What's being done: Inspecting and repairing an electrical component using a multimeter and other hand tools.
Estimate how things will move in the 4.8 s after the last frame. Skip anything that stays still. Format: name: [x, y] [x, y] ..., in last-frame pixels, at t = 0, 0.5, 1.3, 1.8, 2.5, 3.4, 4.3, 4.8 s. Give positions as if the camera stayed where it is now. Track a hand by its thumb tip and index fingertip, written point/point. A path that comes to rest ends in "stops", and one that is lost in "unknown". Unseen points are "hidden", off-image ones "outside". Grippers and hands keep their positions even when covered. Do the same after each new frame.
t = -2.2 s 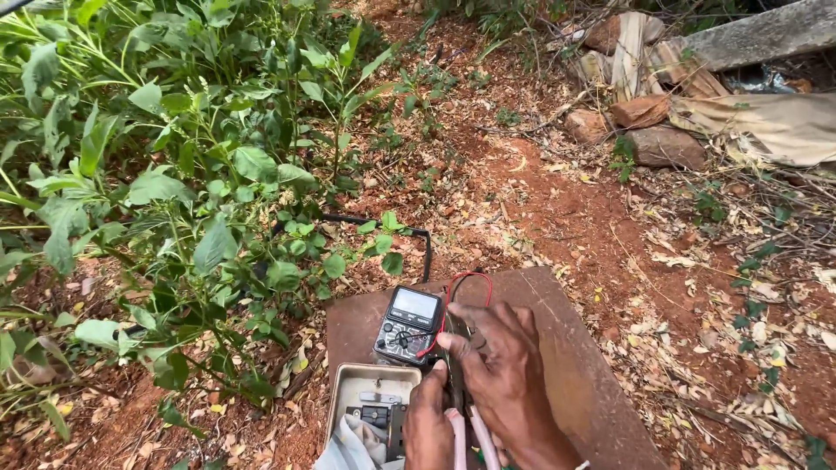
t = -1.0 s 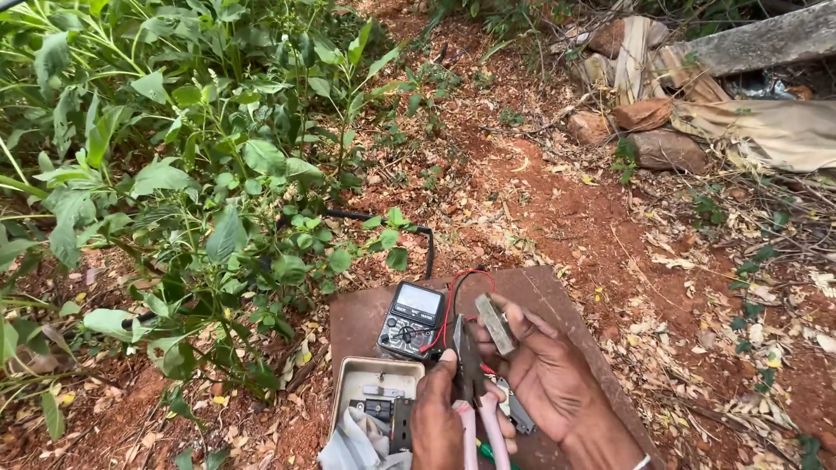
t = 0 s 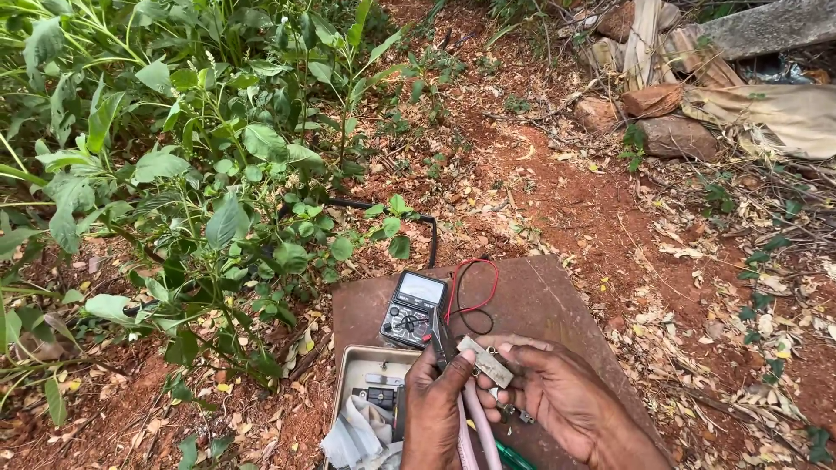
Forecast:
pink-handled pliers: [458, 384] [458, 381] [483, 397] [486, 404] [495, 405] [483, 398] [477, 401] [495, 412]
small rectangular metal component: [486, 362] [480, 350] [496, 355] [494, 344] [501, 327] [500, 344] [503, 372] [495, 331]
left hand: [470, 354]/[475, 342] [462, 346]/[468, 342] [450, 346]/[486, 357] [454, 356]/[503, 397] [467, 361]/[514, 398] [450, 346]/[496, 390] [449, 347]/[493, 343] [468, 361]/[508, 386]
right hand: [504, 349]/[471, 349] [510, 364]/[487, 340] [487, 371]/[479, 345] [481, 359]/[478, 337] [484, 336]/[485, 312] [486, 351]/[488, 329] [489, 377]/[489, 356] [481, 335]/[483, 313]

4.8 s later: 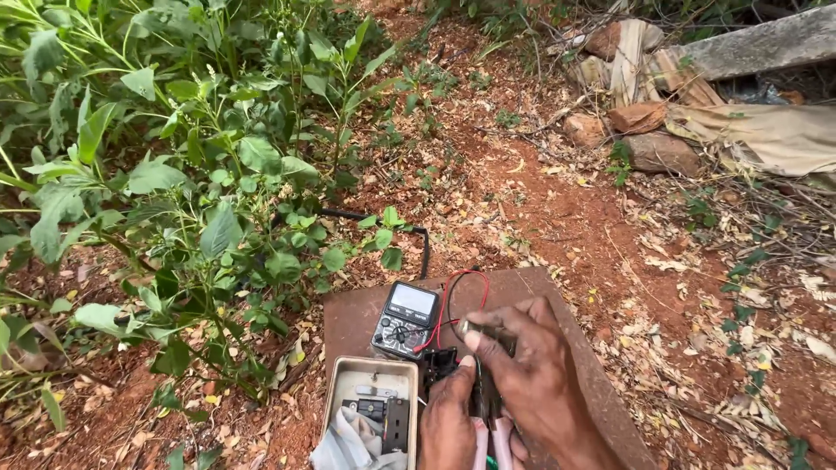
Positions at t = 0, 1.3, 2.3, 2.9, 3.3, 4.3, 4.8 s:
pink-handled pliers: [489, 418] [480, 409] [480, 413] [482, 410] [474, 412] [477, 405] [490, 405]
small rectangular metal component: [489, 337] [476, 340] [478, 331] [478, 328] [468, 347] [470, 337] [497, 316]
left hand: [462, 367]/[501, 391] [449, 359]/[483, 357] [454, 368]/[464, 369] [449, 358]/[480, 369] [440, 364]/[455, 366] [450, 354]/[478, 358] [468, 357]/[500, 355]
right hand: [475, 340]/[477, 318] [475, 359]/[479, 322] [471, 342]/[485, 314] [471, 347]/[490, 308] [466, 363]/[473, 326] [471, 353]/[476, 316] [519, 306]/[491, 306]

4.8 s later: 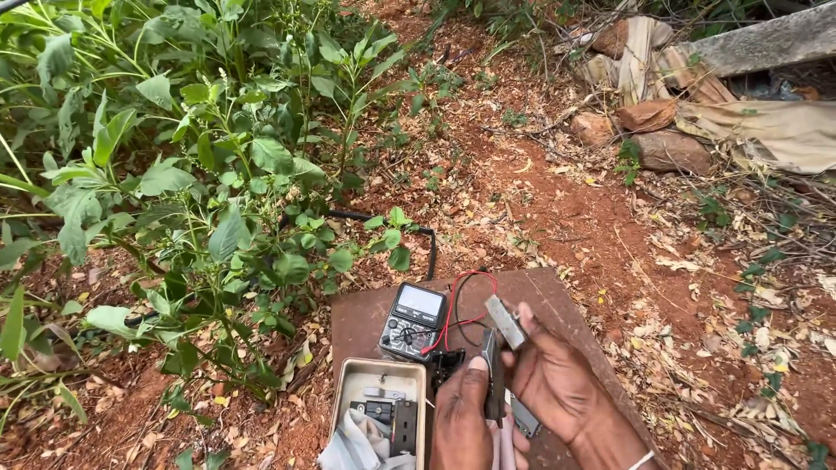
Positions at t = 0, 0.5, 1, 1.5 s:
pink-handled pliers: [498, 411] [464, 402] [469, 408] [481, 415]
small rectangular metal component: [506, 321] [515, 352] [511, 360] [487, 358]
left hand: [475, 363]/[508, 361] [431, 362]/[459, 350] [439, 362]/[482, 357] [436, 361]/[500, 408]
right hand: [528, 312]/[499, 311] [539, 345]/[501, 359] [535, 350]/[488, 352] [474, 362]/[472, 328]

